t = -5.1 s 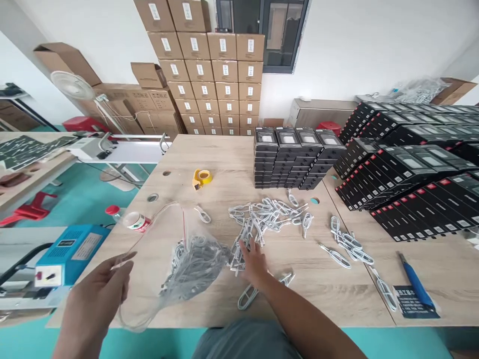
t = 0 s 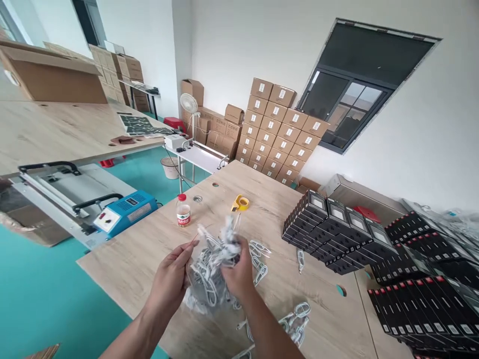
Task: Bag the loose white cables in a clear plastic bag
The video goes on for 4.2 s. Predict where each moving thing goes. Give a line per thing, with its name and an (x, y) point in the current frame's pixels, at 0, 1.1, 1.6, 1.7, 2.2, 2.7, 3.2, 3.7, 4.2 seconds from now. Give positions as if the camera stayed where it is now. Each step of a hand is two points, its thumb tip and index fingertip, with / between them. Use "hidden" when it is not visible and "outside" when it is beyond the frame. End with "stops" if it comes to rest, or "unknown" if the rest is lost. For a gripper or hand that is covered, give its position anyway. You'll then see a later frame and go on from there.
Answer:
clear plastic bag of cables: (208, 279) (204, 275) (209, 270) (207, 271) (218, 247) (215, 245) (218, 246) (218, 247) (214, 258)
bunch of white cables: (292, 327) (292, 327) (292, 327) (292, 327) (292, 327) (277, 337) (255, 297) (280, 288) (235, 217)
left hand: (198, 241)/(200, 240) (193, 233)/(195, 235) (194, 230)/(194, 233) (193, 231)/(194, 235) (191, 221)/(192, 225) (188, 224)/(190, 223) (199, 232)/(193, 228) (200, 245)/(194, 237) (202, 240)/(193, 247)

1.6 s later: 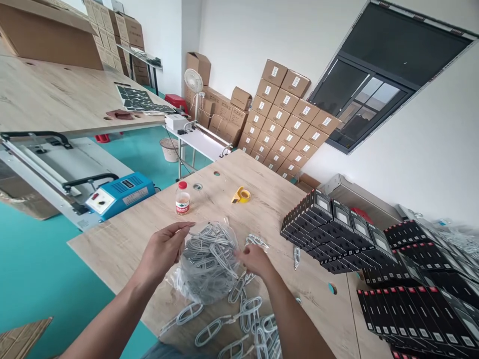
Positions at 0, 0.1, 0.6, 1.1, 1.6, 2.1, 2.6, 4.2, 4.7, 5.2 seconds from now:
clear plastic bag of cables: (207, 265) (206, 266) (221, 245) (216, 240) (218, 241) (219, 243) (214, 254) (202, 255) stops
bunch of white cables: (260, 327) (260, 327) (260, 327) (268, 331) (249, 291) (277, 287) (246, 218) (223, 222) (199, 240) (209, 232)
left hand: (195, 224)/(194, 225) (195, 226)/(194, 227) (193, 216)/(193, 218) (189, 216)/(191, 215) (200, 227)/(193, 220) (201, 240)/(194, 230) (203, 234)/(192, 240) (198, 213)/(199, 215) (187, 208)/(190, 209) (189, 209)/(191, 211)
right hand: (236, 250)/(243, 256) (236, 256)/(240, 265) (271, 231)/(272, 241) (270, 316)/(287, 299) (238, 294)/(252, 271) (281, 271)/(281, 265) (260, 204)/(266, 193) (241, 214)/(236, 210) (210, 250)/(203, 246) (208, 233)/(208, 222)

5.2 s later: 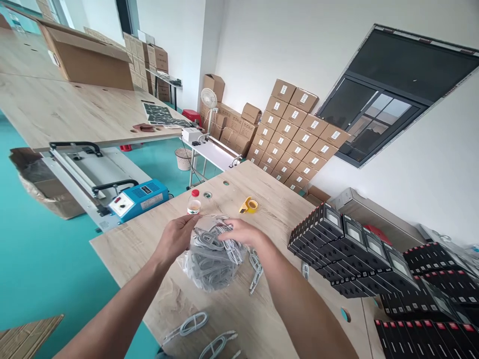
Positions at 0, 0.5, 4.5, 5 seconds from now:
coiled white cable: (305, 270) (305, 270) (305, 270) (296, 262)
small bunch of white cables: (256, 261) (256, 261) (283, 277) hidden
right hand: (218, 240)/(218, 229) (228, 239)/(218, 221) (283, 296)/(284, 276) (293, 263)/(296, 260)

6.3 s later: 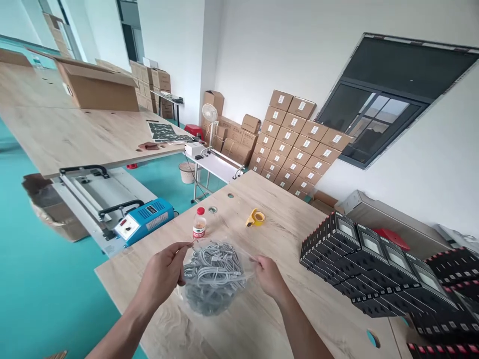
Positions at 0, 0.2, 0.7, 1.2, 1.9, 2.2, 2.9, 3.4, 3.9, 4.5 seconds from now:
clear plastic bag of cables: (213, 277) (256, 282) (316, 311) (335, 348) outside outside (314, 351) (315, 358) outside outside
left hand: (194, 245)/(196, 245) (245, 246)/(249, 247) (295, 260)/(297, 263) (309, 288)/(304, 292) (301, 306)/(287, 311) (291, 322)/(291, 308) (304, 294)/(292, 293) (302, 335)/(305, 300) (325, 335)/(316, 341) (318, 317)/(314, 318)
right hand: (259, 262)/(249, 260) (302, 272)/(294, 264) (393, 329)/(373, 301) outside/(407, 342) outside outside/(367, 340) (333, 334)/(333, 342) (325, 334)/(330, 340) (335, 349)/outside (340, 348)/(336, 354)

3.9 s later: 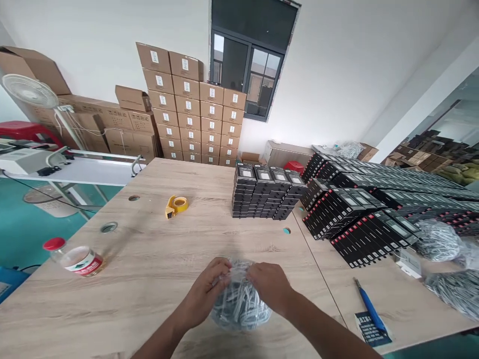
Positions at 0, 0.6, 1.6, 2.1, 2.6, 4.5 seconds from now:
clear plastic bag of cables: (239, 298) (241, 295) (237, 299) (247, 255) (238, 282) (250, 290)
left hand: (230, 275)/(230, 283) (233, 263)/(234, 265) (240, 281)/(232, 285) unknown
right hand: (250, 273)/(254, 280) (255, 269)/(256, 274) (241, 282)/(245, 284) (233, 271)/(240, 270) (236, 271)/(240, 272) (248, 271)/(249, 257)

